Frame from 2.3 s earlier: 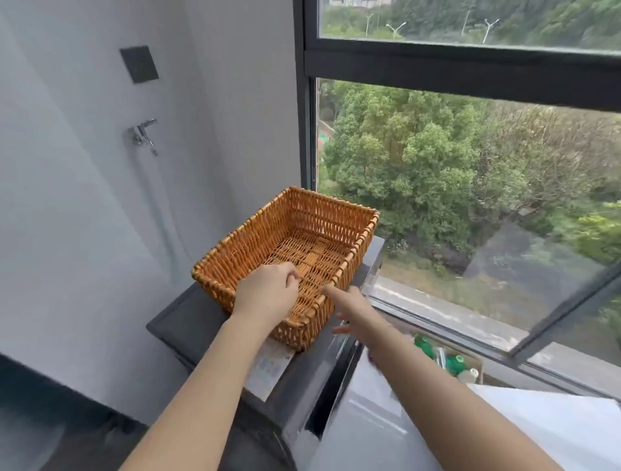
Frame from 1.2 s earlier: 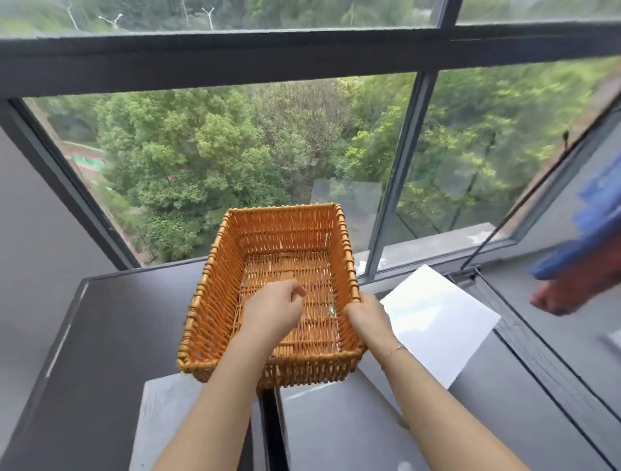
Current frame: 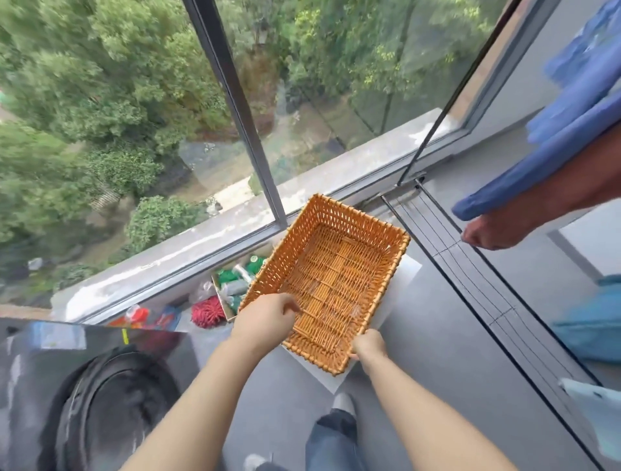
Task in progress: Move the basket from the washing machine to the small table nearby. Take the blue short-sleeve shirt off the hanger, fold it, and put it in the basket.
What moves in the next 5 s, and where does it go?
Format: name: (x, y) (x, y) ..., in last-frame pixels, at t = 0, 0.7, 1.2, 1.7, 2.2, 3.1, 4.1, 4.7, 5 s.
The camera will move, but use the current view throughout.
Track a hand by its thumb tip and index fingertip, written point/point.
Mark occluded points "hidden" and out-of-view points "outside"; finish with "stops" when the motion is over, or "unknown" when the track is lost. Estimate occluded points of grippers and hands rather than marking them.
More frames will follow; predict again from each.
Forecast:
orange wicker basket: (328, 280) (362, 381) stops
blue short-sleeve shirt: (580, 73) (580, 73) (580, 73) (580, 73) (580, 73) outside outside (554, 13) (508, 59)
left hand: (286, 307)/(300, 309) (319, 233)/(339, 238) (565, 21)/(611, 8) unknown
right hand: (359, 343)/(355, 340) (390, 258)/(380, 249) outside unknown

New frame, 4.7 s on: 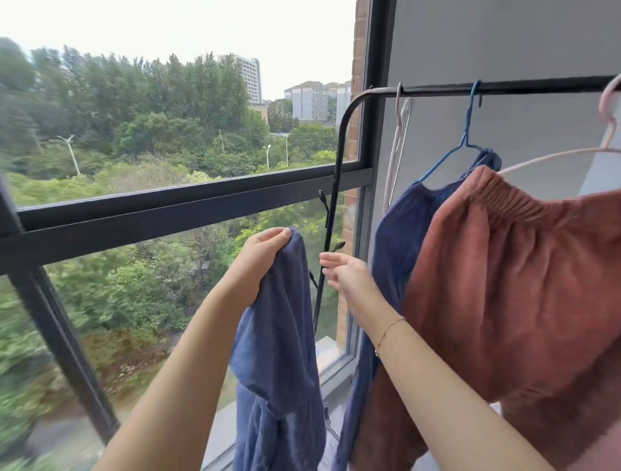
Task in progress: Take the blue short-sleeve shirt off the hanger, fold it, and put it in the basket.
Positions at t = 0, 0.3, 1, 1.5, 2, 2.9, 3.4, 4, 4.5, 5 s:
blue short-sleeve shirt: (279, 359) (248, 406) outside hidden hidden hidden hidden hidden hidden hidden
left hand: (293, 229)/(303, 234) (292, 269)/(289, 272) outside unknown
right hand: (335, 277)/(319, 259) (273, 371)/(267, 331) outside unknown

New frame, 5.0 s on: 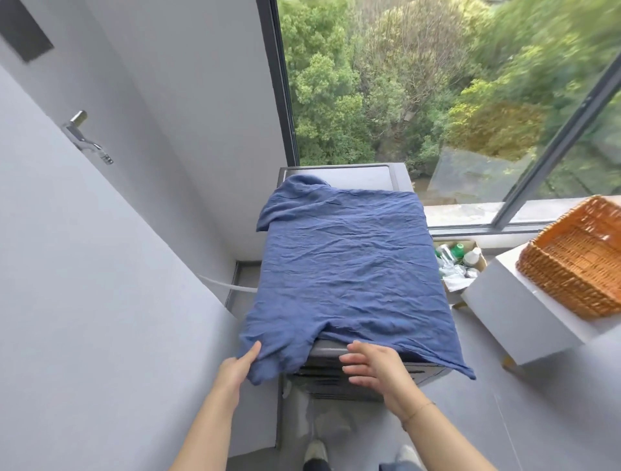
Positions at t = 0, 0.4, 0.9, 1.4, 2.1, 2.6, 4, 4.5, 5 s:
blue short-sleeve shirt: (344, 272) (338, 271) (341, 275) (342, 275) (352, 241) (342, 246) stops
left hand: (261, 346)/(258, 354) (242, 311)/(245, 308) (251, 353)/(249, 347) (239, 326)/(235, 327) (267, 228)/(267, 228) (261, 275)/(273, 289) (258, 252)/(258, 266) (250, 270)/(246, 277) (261, 248)/(257, 238)
right hand: (352, 345)/(345, 351) (357, 331)/(351, 333) (423, 324)/(429, 323) (443, 333)/(450, 345) (439, 250)/(453, 242) (340, 277)/(332, 265) (427, 238)/(424, 245) (381, 252)/(387, 238) (337, 252)/(335, 231)

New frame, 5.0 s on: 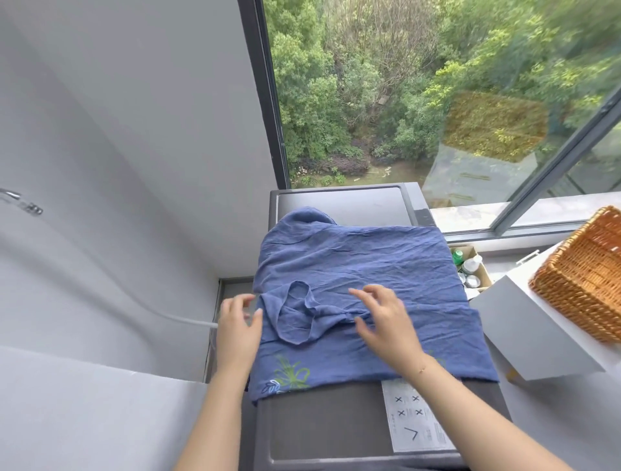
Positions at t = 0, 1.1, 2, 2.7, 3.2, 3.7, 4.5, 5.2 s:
blue short-sleeve shirt: (359, 301) (359, 303) (364, 301) (364, 304) (362, 304) (364, 324) (366, 322) (359, 327)
left hand: (259, 314)/(252, 301) (250, 333)/(260, 324) (285, 295)/(289, 288) (316, 223)/(292, 209) (300, 228)/(297, 222) (297, 306)/(293, 312) (297, 304)/(304, 304) (250, 334)/(271, 332)
right hand: (358, 318)/(352, 290) (360, 335)/(354, 332) (357, 312)/(350, 315) (410, 233)/(407, 225) (429, 237)/(429, 241) (450, 284)/(442, 283) (471, 288)/(485, 295) (460, 310)/(456, 311)

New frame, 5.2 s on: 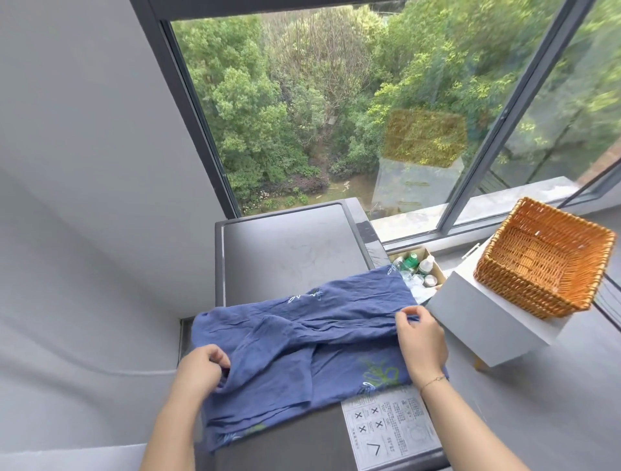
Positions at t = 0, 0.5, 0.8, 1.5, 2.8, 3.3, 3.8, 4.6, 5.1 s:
blue short-sleeve shirt: (312, 348) (312, 351) (308, 349) (322, 348) (329, 343) (321, 344) (321, 347) stops
left hand: (201, 377)/(222, 370) (219, 309)/(214, 307) (207, 307)/(201, 313) (330, 336)/(332, 319) (304, 328)/(324, 319) (277, 350)/(262, 317) (232, 365)/(232, 366) (222, 339)/(212, 323) (213, 317)/(216, 313)
right hand: (403, 314)/(400, 315) (362, 279)/(363, 273) (374, 268)/(376, 273) (398, 328)/(383, 315) (431, 292)/(425, 281) (386, 333)/(378, 325) (291, 349)/(280, 311) (291, 318)/(288, 299) (294, 326)/(290, 308)

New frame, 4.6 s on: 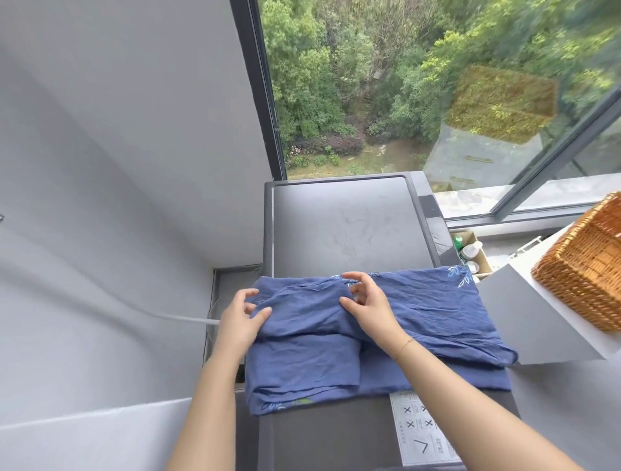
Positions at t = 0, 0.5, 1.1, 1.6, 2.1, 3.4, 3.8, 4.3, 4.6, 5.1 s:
blue short-sleeve shirt: (369, 335) (370, 336) (367, 334) (367, 334) (370, 335) (449, 336) (363, 352) (346, 338) (348, 342) (356, 330)
left hand: (270, 309)/(260, 291) (263, 286)/(267, 283) (334, 316)/(324, 289) (422, 321)/(416, 293) (478, 323)/(466, 290) (379, 291)/(383, 276) (262, 333)/(262, 319) (277, 336)/(256, 317) (281, 291)/(278, 271) (290, 355)/(284, 356)
right hand: (344, 300)/(343, 279) (344, 307)/(342, 288) (436, 311)/(425, 298) (485, 315)/(464, 315) (473, 323)/(454, 330) (520, 276)/(525, 272) (340, 320)/(344, 314) (336, 385)/(315, 379) (307, 432)/(301, 402) (399, 376)/(384, 375)

